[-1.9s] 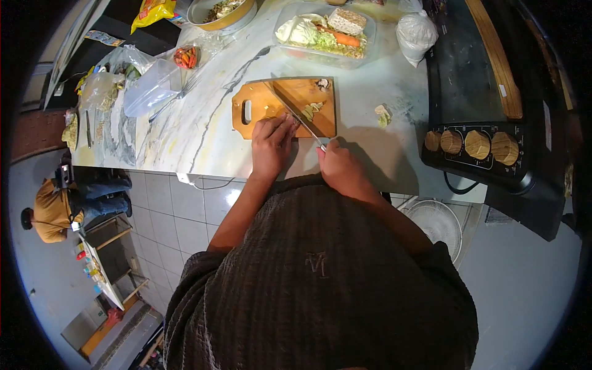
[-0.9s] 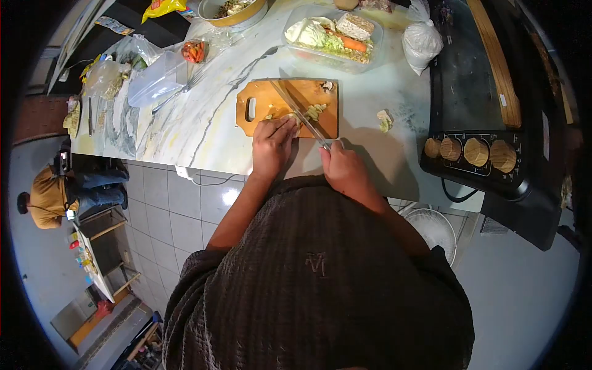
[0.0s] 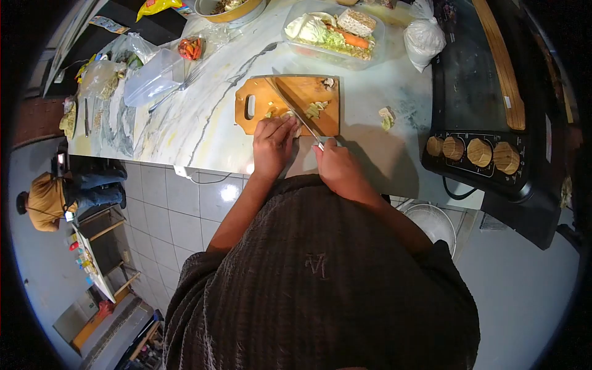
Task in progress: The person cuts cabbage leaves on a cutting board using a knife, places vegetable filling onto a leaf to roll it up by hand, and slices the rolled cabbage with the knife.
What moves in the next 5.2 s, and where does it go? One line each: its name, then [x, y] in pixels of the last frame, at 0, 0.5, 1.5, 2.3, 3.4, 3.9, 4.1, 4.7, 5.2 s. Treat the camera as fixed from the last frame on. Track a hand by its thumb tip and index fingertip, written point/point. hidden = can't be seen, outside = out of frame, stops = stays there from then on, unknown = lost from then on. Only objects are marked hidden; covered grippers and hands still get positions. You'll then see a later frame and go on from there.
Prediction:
steel kitchen knife: [296, 112] [294, 111] [299, 113] [295, 112] [308, 113] [297, 113] [295, 113] stops
right hand: [316, 148]/[329, 153] [314, 142]/[328, 145] [319, 148]/[331, 151] [312, 144]/[326, 147] [329, 148]/[340, 149] [316, 148]/[329, 150] [316, 147]/[328, 149] [315, 145]/[328, 148] [313, 139]/[327, 140]

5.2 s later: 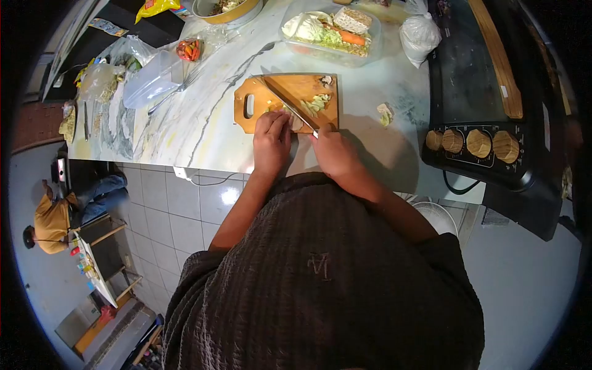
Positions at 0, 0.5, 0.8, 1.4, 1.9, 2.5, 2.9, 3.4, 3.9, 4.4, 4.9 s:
steel kitchen knife: [292, 107] [306, 111] [308, 110] [309, 110] [311, 111] [312, 110] [305, 111] [303, 115] [300, 112] [299, 110] [310, 109]
right hand: [312, 136]/[326, 137] [329, 145]/[339, 146] [328, 141]/[339, 144] [329, 140]/[340, 143] [329, 142]/[340, 145] [330, 141]/[341, 145] [322, 145]/[336, 152] [320, 147]/[333, 150] [320, 145]/[333, 149] [318, 142]/[330, 145] [333, 142]/[343, 143]

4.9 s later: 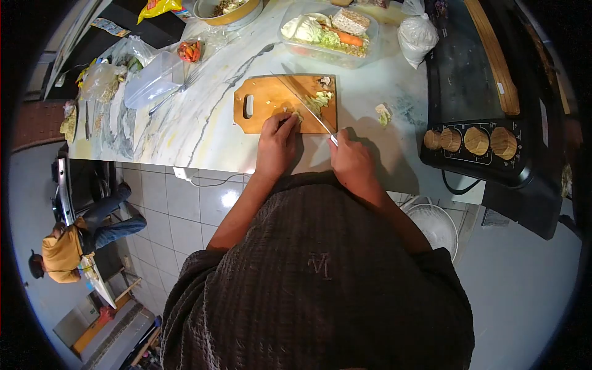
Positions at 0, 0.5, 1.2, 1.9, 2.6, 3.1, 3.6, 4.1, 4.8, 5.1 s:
steel kitchen knife: [309, 109] [298, 110] [296, 111] [295, 108] [304, 105] [303, 105] [295, 108] [294, 107] [292, 105] [290, 104]
right hand: [331, 142]/[342, 143] [318, 142]/[330, 146] [315, 142]/[327, 147] [313, 137]/[326, 141] [325, 137]/[339, 139] [319, 136]/[331, 140] [314, 138]/[326, 144] [312, 139]/[323, 142] [309, 135]/[323, 139] [308, 134]/[322, 136]

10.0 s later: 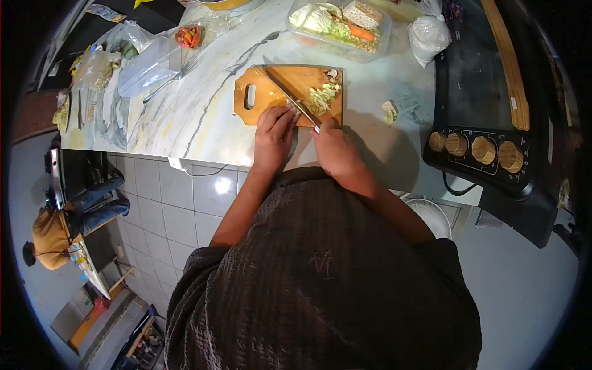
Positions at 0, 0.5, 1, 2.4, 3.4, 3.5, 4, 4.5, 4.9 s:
right hand: [313, 131]/[328, 132] [323, 137]/[334, 139] [319, 134]/[331, 136] [312, 131]/[327, 130] [310, 134]/[325, 134] [307, 136]/[322, 134] [309, 134]/[322, 135] [310, 130]/[323, 129] [317, 135]/[331, 133]

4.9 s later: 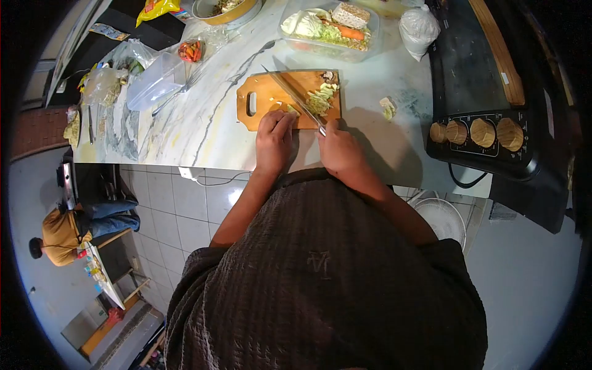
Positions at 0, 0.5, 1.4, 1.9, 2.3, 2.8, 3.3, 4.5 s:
steel kitchen knife: [299, 102] [292, 106] [286, 102] [294, 105] [290, 108] stops

